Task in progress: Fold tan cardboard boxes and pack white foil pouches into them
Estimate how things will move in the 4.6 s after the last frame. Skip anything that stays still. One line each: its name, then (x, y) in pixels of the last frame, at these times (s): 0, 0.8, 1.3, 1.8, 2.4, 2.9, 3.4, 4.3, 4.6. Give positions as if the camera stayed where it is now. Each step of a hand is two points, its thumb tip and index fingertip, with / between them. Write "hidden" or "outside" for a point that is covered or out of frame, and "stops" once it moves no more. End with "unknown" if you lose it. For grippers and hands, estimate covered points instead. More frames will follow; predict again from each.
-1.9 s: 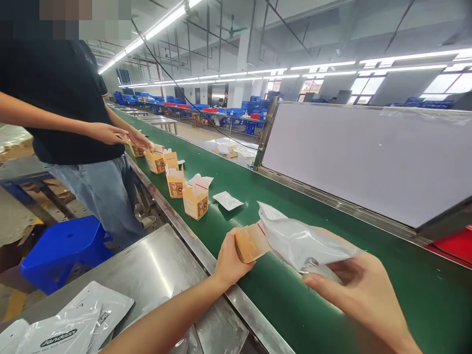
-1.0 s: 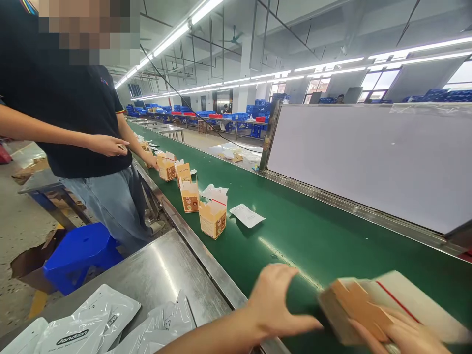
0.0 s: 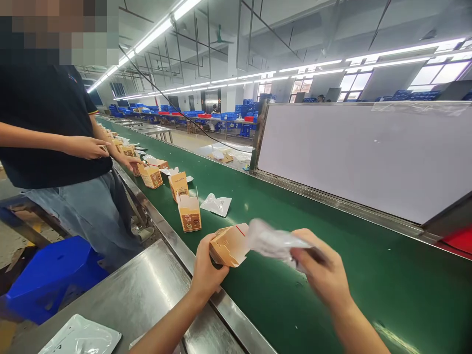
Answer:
tan cardboard box: (190, 213) (190, 213) (214, 234) (220, 245) (262, 280) hidden hidden hidden hidden
white foil pouch: (216, 205) (216, 205) (216, 205) (263, 208) hidden hidden hidden hidden hidden
tan cardboard box: (178, 186) (178, 186) (178, 186) (178, 186) (178, 186) (178, 186) (207, 216) (241, 271) (264, 293)
white foil pouch: hidden hidden hidden hidden hidden (189, 200) (189, 200) (250, 282) (257, 299)
left hand: (223, 262)/(217, 236) (232, 269)/(225, 259) (214, 246)/(209, 221) (210, 261)/(208, 237) (256, 294)/(250, 261) (239, 257)/(231, 248) (223, 235)/(212, 220) (236, 271)/(226, 249) (241, 277)/(238, 254)

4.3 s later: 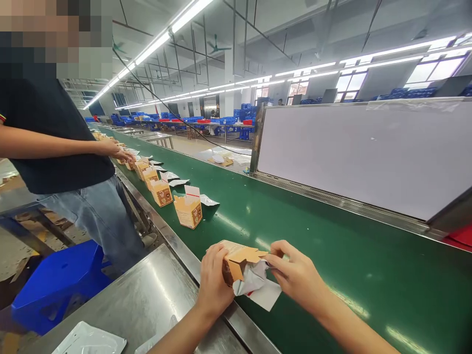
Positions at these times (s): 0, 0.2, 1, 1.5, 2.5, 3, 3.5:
tan cardboard box: (240, 264) (254, 273) hidden hidden hidden hidden hidden
white foil pouch: (252, 280) (261, 297) hidden hidden hidden hidden hidden
tan cardboard box: (188, 210) (188, 210) (188, 210) (208, 224) (248, 265) hidden hidden
tan cardboard box: (162, 193) (162, 193) (162, 193) (162, 193) (162, 193) (162, 193) (192, 220)
white foil pouch: (178, 183) (178, 183) (178, 183) (178, 183) (178, 183) (178, 183) (187, 194)
left hand: (240, 273)/(229, 251) (245, 279)/(241, 256) (267, 305)/(262, 283) (219, 237)/(196, 223) (240, 279)/(238, 248) (207, 243)/(199, 237) (208, 246)/(201, 224)
right hand: (273, 261)/(264, 266) (264, 294)/(249, 277) unknown

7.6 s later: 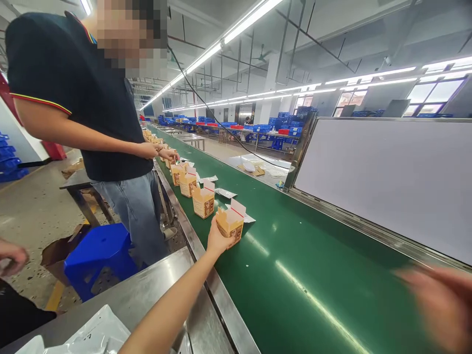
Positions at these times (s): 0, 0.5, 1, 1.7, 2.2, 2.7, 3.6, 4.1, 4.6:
tan cardboard box: (230, 225) (244, 258) (260, 279) (295, 327) hidden hidden hidden hidden hidden
tan cardboard box: (203, 201) (203, 201) (203, 201) (203, 201) (203, 201) (236, 236) (304, 319) hidden hidden
tan cardboard box: (187, 183) (187, 183) (187, 183) (187, 183) (187, 183) (187, 183) (187, 183) (187, 183) (226, 226)
left hand: (235, 239)/(219, 215) (236, 269)/(230, 240) unknown

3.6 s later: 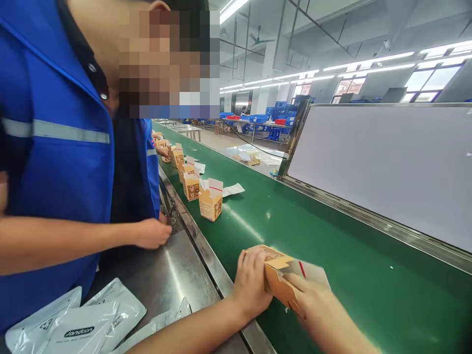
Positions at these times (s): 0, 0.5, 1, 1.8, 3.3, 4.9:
tan cardboard box: (211, 204) (211, 204) (219, 208) (265, 255) hidden hidden
white foil pouch: (232, 190) (232, 190) (232, 190) (316, 243) hidden hidden
tan cardboard box: (191, 186) (191, 186) (191, 186) (191, 186) (229, 221) (317, 322)
left hand: (265, 283)/(267, 256) (287, 288)/(277, 262) (229, 224)/(212, 210) (256, 272)/(249, 248) (235, 236)/(221, 220) outside/(296, 292)

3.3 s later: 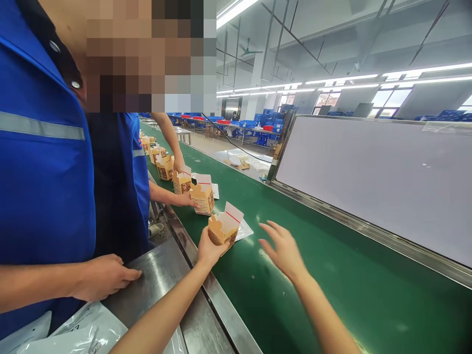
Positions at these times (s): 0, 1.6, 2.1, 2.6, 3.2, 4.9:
tan cardboard box: (223, 229) (312, 330) hidden hidden hidden hidden
tan cardboard box: (202, 198) (202, 198) (230, 233) (243, 224) (277, 275) hidden
white foil pouch: hidden hidden hidden (237, 209) (289, 278) hidden
tan cardboard box: (182, 182) (182, 182) (182, 182) (182, 182) (182, 182) (244, 240)
left hand: (228, 243)/(214, 227) outside/(289, 298) (233, 246)/(211, 220) (237, 252)/(226, 228) (242, 275)/(240, 243) (248, 259)/(228, 231)

